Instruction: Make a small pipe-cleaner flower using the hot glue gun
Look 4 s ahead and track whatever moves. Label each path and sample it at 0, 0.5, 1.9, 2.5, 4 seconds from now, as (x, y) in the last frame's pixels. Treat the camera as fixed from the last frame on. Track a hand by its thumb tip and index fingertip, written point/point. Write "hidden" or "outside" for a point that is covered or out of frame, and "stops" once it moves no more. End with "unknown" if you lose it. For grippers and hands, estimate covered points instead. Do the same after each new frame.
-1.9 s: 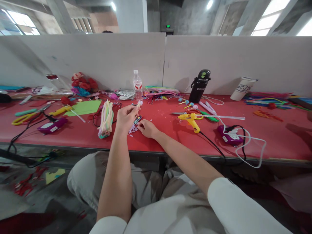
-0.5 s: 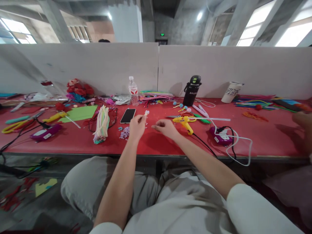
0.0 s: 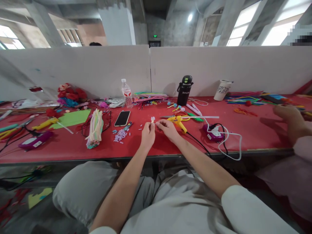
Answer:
small lilac pipe-cleaner flower: (153, 120) (154, 119) (158, 123) (159, 124) (153, 123)
right hand: (157, 123)/(158, 125) (157, 124)/(157, 127) (159, 123)/(160, 125) (160, 123)/(160, 125) (169, 126)/(173, 133)

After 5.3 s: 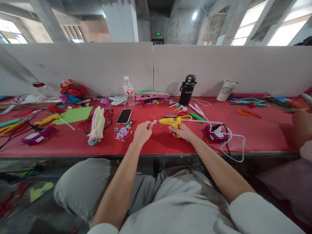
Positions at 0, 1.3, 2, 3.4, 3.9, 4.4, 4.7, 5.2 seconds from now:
yellow hot glue gun: (172, 122) (172, 123) (181, 119) stops
right hand: (169, 127)/(172, 132) (169, 128)/(173, 135) (176, 124)/(179, 124) (161, 122)/(162, 121) (162, 123)/(162, 122) stops

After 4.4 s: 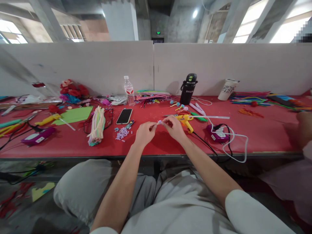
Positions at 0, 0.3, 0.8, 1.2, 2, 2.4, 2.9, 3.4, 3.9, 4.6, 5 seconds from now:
small lilac pipe-cleaner flower: (159, 122) (160, 122) (160, 122) (160, 122) (160, 123) (156, 121) (129, 113) (130, 112) (149, 116) (154, 115) (155, 115)
left hand: (157, 126)/(158, 125) (156, 126)/(158, 125) (156, 126)/(158, 125) (157, 126)/(158, 125) (156, 127)/(159, 126) (153, 124)/(155, 126) (128, 116)/(129, 117) (128, 116)/(129, 117) (148, 119)/(148, 123) (153, 120)/(153, 125) (154, 121)/(154, 125)
right hand: (162, 123)/(163, 123) (162, 123)/(163, 124) (162, 123)/(163, 124) (163, 122)/(163, 124) (163, 122)/(164, 124) (169, 118)/(172, 125) (145, 138)/(144, 138) (130, 133)/(132, 132) (154, 122)/(154, 123) (156, 120)/(156, 121) (156, 121)/(156, 121)

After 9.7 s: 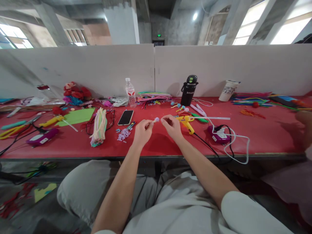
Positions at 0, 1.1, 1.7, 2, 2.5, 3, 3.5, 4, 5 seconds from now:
small lilac pipe-cleaner flower: (156, 120) (157, 122) (157, 123) (157, 122) (158, 123) (156, 122) (153, 117) (154, 117) (151, 115)
right hand: (162, 120)/(162, 120) (158, 126)/(156, 119) (157, 125)/(156, 121) (156, 127)/(156, 119) (157, 125)/(157, 122) (156, 127)/(157, 119) (163, 118)/(164, 125) (157, 124)/(158, 125) (161, 120)/(161, 125)

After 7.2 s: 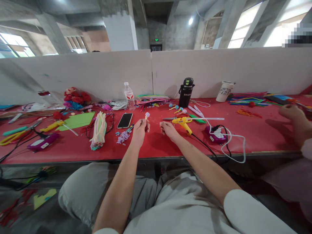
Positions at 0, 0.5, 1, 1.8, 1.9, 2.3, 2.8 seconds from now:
small lilac pipe-cleaner flower: (147, 115) (148, 116) (151, 119) (156, 124) (156, 125) stops
left hand: (147, 119)/(148, 123) (147, 120)/(148, 122) (151, 124)/(150, 127) (154, 127)/(153, 131) stops
right hand: (159, 122)/(162, 128) (158, 123)/(161, 131) (159, 125)/(156, 123) (158, 128)/(156, 122) (158, 127)/(156, 123) (157, 129)/(156, 123) (157, 129)/(158, 126)

